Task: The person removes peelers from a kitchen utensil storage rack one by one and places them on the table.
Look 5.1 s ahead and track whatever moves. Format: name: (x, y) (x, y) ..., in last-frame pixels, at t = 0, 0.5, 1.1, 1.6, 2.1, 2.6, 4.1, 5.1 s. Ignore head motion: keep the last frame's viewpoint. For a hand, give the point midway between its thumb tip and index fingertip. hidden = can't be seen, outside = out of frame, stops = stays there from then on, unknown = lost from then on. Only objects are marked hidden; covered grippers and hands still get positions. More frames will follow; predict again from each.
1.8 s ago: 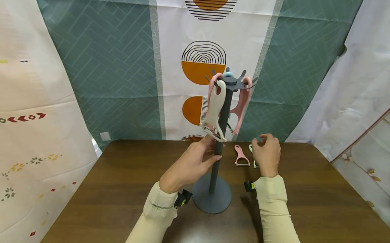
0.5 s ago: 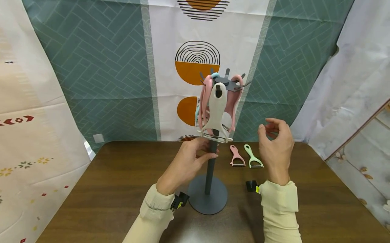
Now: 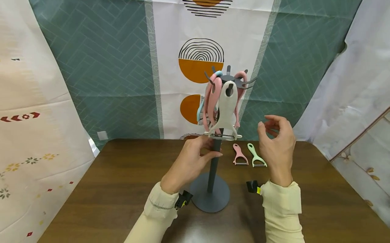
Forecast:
white peeler: (227, 111) (227, 111) (227, 111) (227, 111) (227, 111) (227, 111) (241, 108) (239, 105)
left hand: (219, 150) (219, 150) (219, 150) (219, 151) (220, 150) (220, 150) (220, 145) (217, 143)
right hand: (262, 120) (266, 117) (266, 116) (262, 117) (258, 119) (242, 124) (230, 124) (230, 121)

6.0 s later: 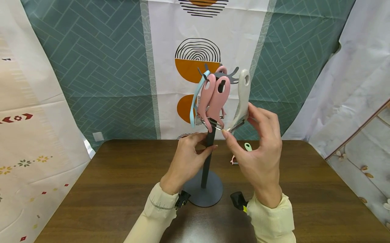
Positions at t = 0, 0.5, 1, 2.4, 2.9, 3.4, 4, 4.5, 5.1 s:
white peeler: (243, 102) (252, 100) (260, 100) (265, 109) (264, 115) (265, 121) (267, 124) (269, 127) (270, 128)
right hand: (234, 119) (242, 116) (248, 114) (256, 118) (258, 123) (260, 128) (261, 131) (264, 133) (266, 135)

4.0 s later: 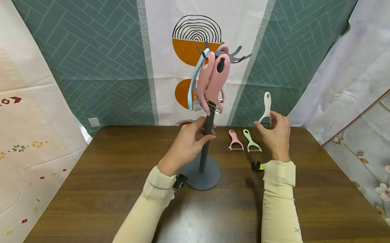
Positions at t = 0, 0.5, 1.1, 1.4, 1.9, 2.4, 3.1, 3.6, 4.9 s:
white peeler: (268, 110) (269, 113) (270, 115) (270, 116) (272, 118) (272, 121) (271, 125) (271, 128) (268, 134)
right hand: (261, 118) (263, 119) (266, 121) (267, 122) (269, 125) (270, 128) (270, 132) (269, 134) (267, 139)

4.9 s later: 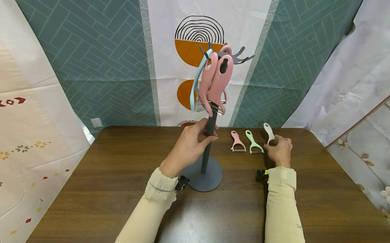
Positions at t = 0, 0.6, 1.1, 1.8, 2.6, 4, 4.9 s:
white peeler: (271, 135) (270, 137) (268, 137) (268, 139) (267, 139) stops

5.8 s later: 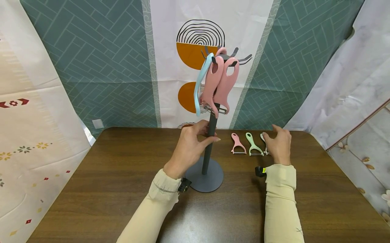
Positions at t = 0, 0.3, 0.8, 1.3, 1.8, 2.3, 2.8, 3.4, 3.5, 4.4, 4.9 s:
right hand: (268, 129) (269, 127) (266, 122) (263, 116) (261, 111) (259, 108) (256, 104) (252, 102) (252, 101) (244, 102) (241, 102)

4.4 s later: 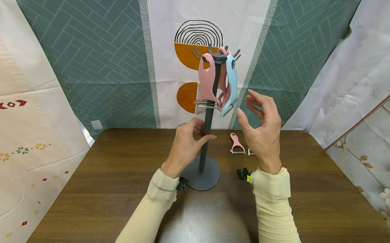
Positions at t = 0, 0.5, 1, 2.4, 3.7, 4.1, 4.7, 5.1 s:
light blue peeler: (232, 85) (232, 85) (232, 85) (234, 83) (239, 80) (240, 80) (245, 79) (256, 78)
right hand: (242, 101) (239, 102) (227, 105) (229, 102) (234, 101) (235, 100) (240, 99) (250, 96)

